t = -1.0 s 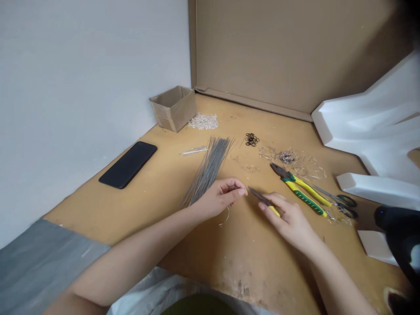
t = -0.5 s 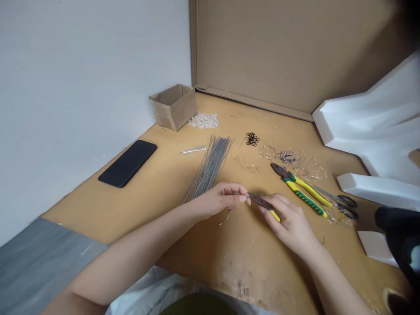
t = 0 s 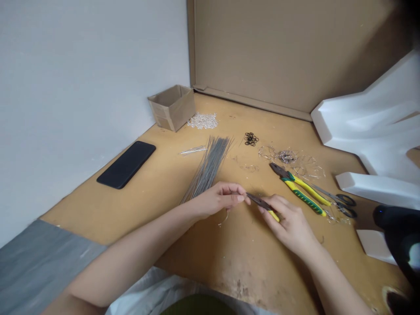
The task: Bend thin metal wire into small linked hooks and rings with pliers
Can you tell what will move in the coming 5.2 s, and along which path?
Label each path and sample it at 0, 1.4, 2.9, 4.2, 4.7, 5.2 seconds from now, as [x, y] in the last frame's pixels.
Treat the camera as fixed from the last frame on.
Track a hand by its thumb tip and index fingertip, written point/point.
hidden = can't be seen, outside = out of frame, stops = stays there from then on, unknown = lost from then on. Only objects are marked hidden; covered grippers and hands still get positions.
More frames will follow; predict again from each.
long curved thin wire loop: [225, 218] [225, 218] [225, 218] [225, 218] [225, 218] [225, 205]
small wire hook piece: [246, 194] [246, 192] [251, 207] [251, 200] stops
left hand: [245, 198]/[247, 204] [242, 192]/[244, 197] [242, 208]/[241, 209] [239, 195]/[241, 199] [207, 202]/[210, 202] [220, 207]/[222, 210]
right hand: [264, 210]/[257, 206] [263, 203]/[264, 197] [255, 210]/[252, 209] [256, 207]/[254, 204] [258, 205]/[255, 203] [258, 204]/[256, 202]

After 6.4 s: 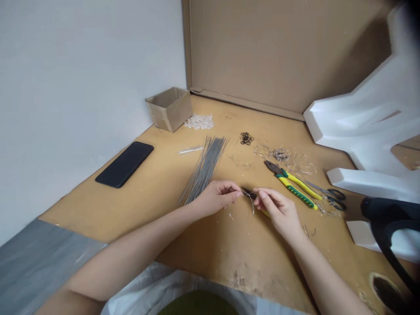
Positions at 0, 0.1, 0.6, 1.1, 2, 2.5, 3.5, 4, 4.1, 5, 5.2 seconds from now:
right hand: [260, 194]/[253, 192] [259, 196]/[251, 193] [259, 197]/[252, 196] [258, 198]/[252, 199] [257, 199]/[252, 202] [257, 198]/[252, 200] [256, 198]/[251, 199] [256, 199]/[251, 199] [256, 199]/[251, 198] [259, 197]/[254, 199] [260, 195]/[256, 201]

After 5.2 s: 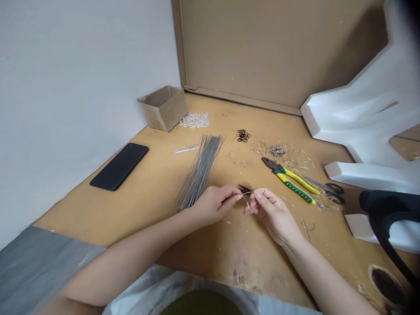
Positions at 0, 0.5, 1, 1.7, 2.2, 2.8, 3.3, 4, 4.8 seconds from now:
long curved thin wire loop: [245, 199] [251, 186] [248, 190] [250, 192] [251, 194] [244, 196] [245, 200] [249, 190] [259, 186]
small wire hook piece: [252, 192] [254, 189] [257, 187] [260, 190] [262, 192] hidden hidden [256, 188] hidden
left hand: [239, 198]/[240, 200] [237, 184]/[234, 194] [233, 182]/[233, 192] [233, 183]/[232, 193] [236, 184]/[232, 194] [239, 186]/[235, 196] [242, 193]/[239, 201] [234, 183]/[236, 191] [248, 204]/[246, 203]
right hand: [256, 193]/[252, 199] [263, 186]/[260, 192] [262, 189]/[262, 195] [265, 189]/[266, 198] [266, 191]/[268, 200] [256, 194]/[253, 200] [255, 194]/[252, 200] [261, 190]/[259, 196] [270, 185]/[268, 188]

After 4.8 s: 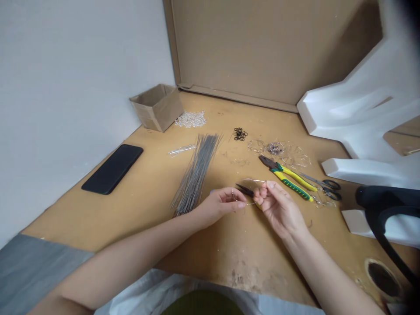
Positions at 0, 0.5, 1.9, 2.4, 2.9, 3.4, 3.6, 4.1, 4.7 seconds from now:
long curved thin wire loop: [256, 186] [252, 195] [237, 197] [241, 182] [238, 191] [242, 191] [242, 195] [239, 205] [242, 198]
left hand: [245, 204]/[243, 203] [246, 212]/[243, 205] [227, 178]/[224, 185] [232, 183]/[230, 187] [240, 195]/[239, 200] [235, 192]/[238, 196] stops
right hand: [267, 184]/[265, 187] [262, 186]/[259, 191] [230, 215]/[230, 209] [251, 192]/[249, 193] [242, 200]/[241, 203] [245, 198]/[244, 198] [245, 199]/[245, 190] [247, 200]/[239, 195] [248, 196]/[245, 201]

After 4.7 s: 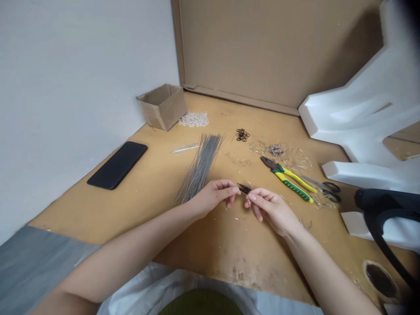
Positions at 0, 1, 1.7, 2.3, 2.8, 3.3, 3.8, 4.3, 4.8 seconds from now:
small yellow-handled needle-nose pliers: [248, 191] [248, 191] [248, 191] [248, 191] [248, 191] [248, 191] [248, 191] [255, 195] [257, 189]
long curved thin wire loop: [245, 196] [241, 196] [240, 194] [242, 195] [245, 197] [241, 216] [237, 221] stops
small wire hook piece: hidden hidden hidden hidden hidden [256, 185] [242, 199] [238, 189] [237, 185]
left hand: [240, 188]/[238, 195] [236, 185]/[233, 193] [234, 184]/[233, 190] [234, 180]/[236, 190] [240, 192]/[239, 196] [239, 204]/[236, 211] [242, 200]/[240, 205] [236, 191]/[235, 197] [234, 188]/[235, 193]
right hand: [250, 195]/[248, 200] [243, 200]/[240, 206] [240, 204]/[241, 203] [245, 199]/[247, 204] [248, 197]/[245, 203] [254, 187]/[250, 194] [242, 200]/[242, 208] [266, 210]/[261, 193] [264, 195]/[261, 188]

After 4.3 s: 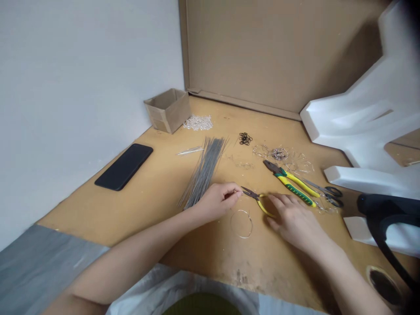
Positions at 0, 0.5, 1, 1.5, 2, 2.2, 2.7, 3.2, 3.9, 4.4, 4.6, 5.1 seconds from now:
small yellow-handled needle-nose pliers: [259, 199] [260, 192] [249, 204] [250, 204] [250, 204] [250, 204] [250, 204] [250, 204] [253, 205] [259, 200] [259, 198] [252, 203]
small wire hook piece: [243, 192] [242, 188] [236, 181] [236, 181] [237, 181] [236, 182] [236, 181] [236, 181] [236, 183] [234, 179] [235, 178] [236, 183]
left hand: [241, 194]/[240, 200] [239, 191]/[240, 196] [231, 185]/[235, 184] [230, 187]/[235, 184] [230, 187]/[234, 184] [230, 187]/[233, 184] [230, 187]/[234, 183] [230, 186]/[235, 183] [230, 187]/[233, 187] [226, 181]/[231, 181] [229, 183]/[232, 183] [231, 188]/[234, 187]
right hand: [270, 213]/[265, 196] [267, 199]/[265, 191] [248, 212]/[245, 214] [249, 211]/[247, 217] [249, 210]/[246, 216] [249, 210]/[249, 218] [248, 210]/[247, 217] [247, 210]/[252, 220] [250, 210]/[260, 221] [254, 210]/[251, 206] [255, 207]/[256, 203] [254, 210]/[256, 223]

